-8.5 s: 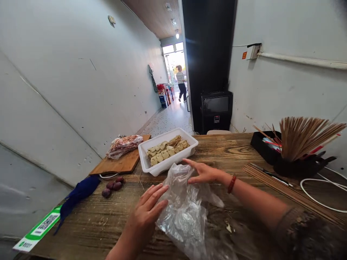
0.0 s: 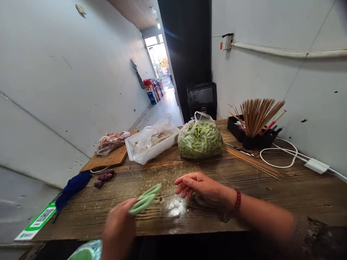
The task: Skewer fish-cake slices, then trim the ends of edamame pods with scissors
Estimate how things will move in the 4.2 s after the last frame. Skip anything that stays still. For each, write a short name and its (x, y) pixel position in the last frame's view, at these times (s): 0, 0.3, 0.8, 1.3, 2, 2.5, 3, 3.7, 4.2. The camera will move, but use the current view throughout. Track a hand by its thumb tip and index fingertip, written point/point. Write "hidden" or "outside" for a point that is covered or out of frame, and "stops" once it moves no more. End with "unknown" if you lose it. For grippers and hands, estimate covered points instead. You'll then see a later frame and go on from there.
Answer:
green-handled scissors: (143, 201) (195, 183) (193, 175) (195, 174) (201, 163) (216, 167) (225, 165) stops
left hand: (146, 201)/(151, 195) (185, 174)/(189, 171) (155, 154)/(147, 144) unknown
right hand: (182, 180)/(175, 185) (191, 172)/(185, 177) (195, 179)/(192, 178) (197, 178)/(193, 178) (204, 167)/(196, 162) (214, 165)/(211, 164) (210, 142)/(207, 141) (184, 157)/(181, 158) (203, 162)/(197, 158)

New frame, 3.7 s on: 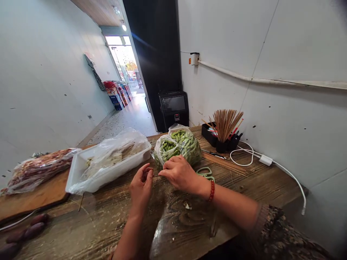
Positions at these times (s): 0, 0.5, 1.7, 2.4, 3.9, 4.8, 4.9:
green-handled scissors: (204, 173) (204, 173) (204, 173) hidden (185, 177) (189, 169) (190, 174)
handful of edamame pods: hidden hidden (173, 173) (174, 198) stops
left hand: (153, 171)/(150, 165) (172, 174)/(178, 160) (160, 174)/(162, 170) (156, 173)/(158, 171) (155, 177)/(159, 173) (170, 177)/(171, 174) (168, 175)/(169, 173)
right hand: (164, 175)/(160, 176) (185, 177)/(179, 174) (172, 181)/(166, 181) (192, 182)/(187, 180) (184, 177)/(179, 169) (191, 177)/(183, 168) (188, 183)/(182, 169)

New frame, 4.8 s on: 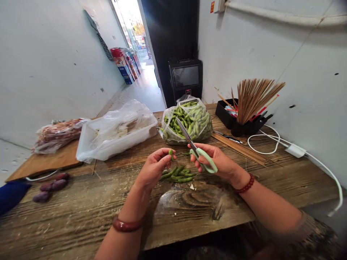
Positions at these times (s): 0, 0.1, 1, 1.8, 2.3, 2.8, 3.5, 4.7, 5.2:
green-handled scissors: (196, 150) (197, 156) (191, 165) (190, 168) (194, 165) (186, 162) (187, 163) (193, 156) (193, 156)
single edamame pod: (171, 153) (169, 153) (167, 155) hidden hidden (161, 152) (171, 160) hidden hidden
left hand: (173, 157)/(175, 153) (171, 155)/(173, 153) (172, 158)/(174, 158) (172, 162)/(174, 163) (168, 160)/(168, 160) (162, 155)/(159, 153) (174, 159)/(170, 158) (181, 169)/(182, 169) (179, 174)/(181, 173)
right hand: (197, 161)/(189, 148) (194, 166)/(188, 149) (191, 177)/(186, 157) (192, 175)/(185, 161) (192, 170)/(187, 157) (188, 174)/(184, 156) (187, 176)/(184, 156) (190, 164)/(187, 149) (189, 165)/(188, 150)

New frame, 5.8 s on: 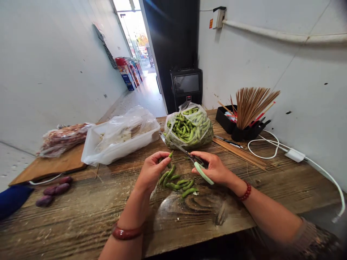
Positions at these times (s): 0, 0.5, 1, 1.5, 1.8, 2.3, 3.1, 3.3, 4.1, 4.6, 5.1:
left hand: (172, 158)/(171, 156) (177, 161)/(176, 159) (178, 162)/(177, 161) (165, 155)/(161, 154) (167, 157)/(163, 155) (169, 157)/(165, 155) (169, 156)/(166, 155) (169, 156)/(166, 155) (172, 162)/(170, 164) (176, 168)/(175, 168) (175, 161)/(177, 161)
right hand: (192, 171)/(189, 156) (191, 179)/(186, 160) (189, 180)/(185, 160) (190, 177)/(185, 158) (189, 177)/(185, 158) (189, 175)/(186, 156) (188, 175)/(186, 156) (188, 175)/(186, 156) (191, 170)/(189, 155) (190, 170)/(188, 155) (191, 176)/(187, 157)

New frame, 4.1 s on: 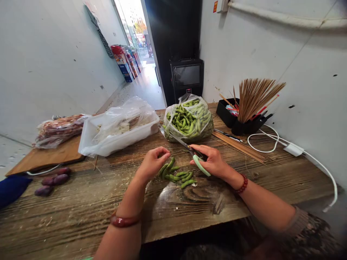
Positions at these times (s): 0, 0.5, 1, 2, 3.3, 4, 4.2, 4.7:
single edamame pod: hidden (167, 156) (163, 155) (162, 156) (172, 151) (159, 148) (156, 157) hidden
left hand: (171, 154)/(168, 157) (175, 160)/(173, 161) (174, 154)/(176, 154) (174, 155)/(175, 156) (174, 152)/(170, 153) (168, 150)/(165, 149) (158, 146)/(158, 152) (161, 165)/(156, 166)

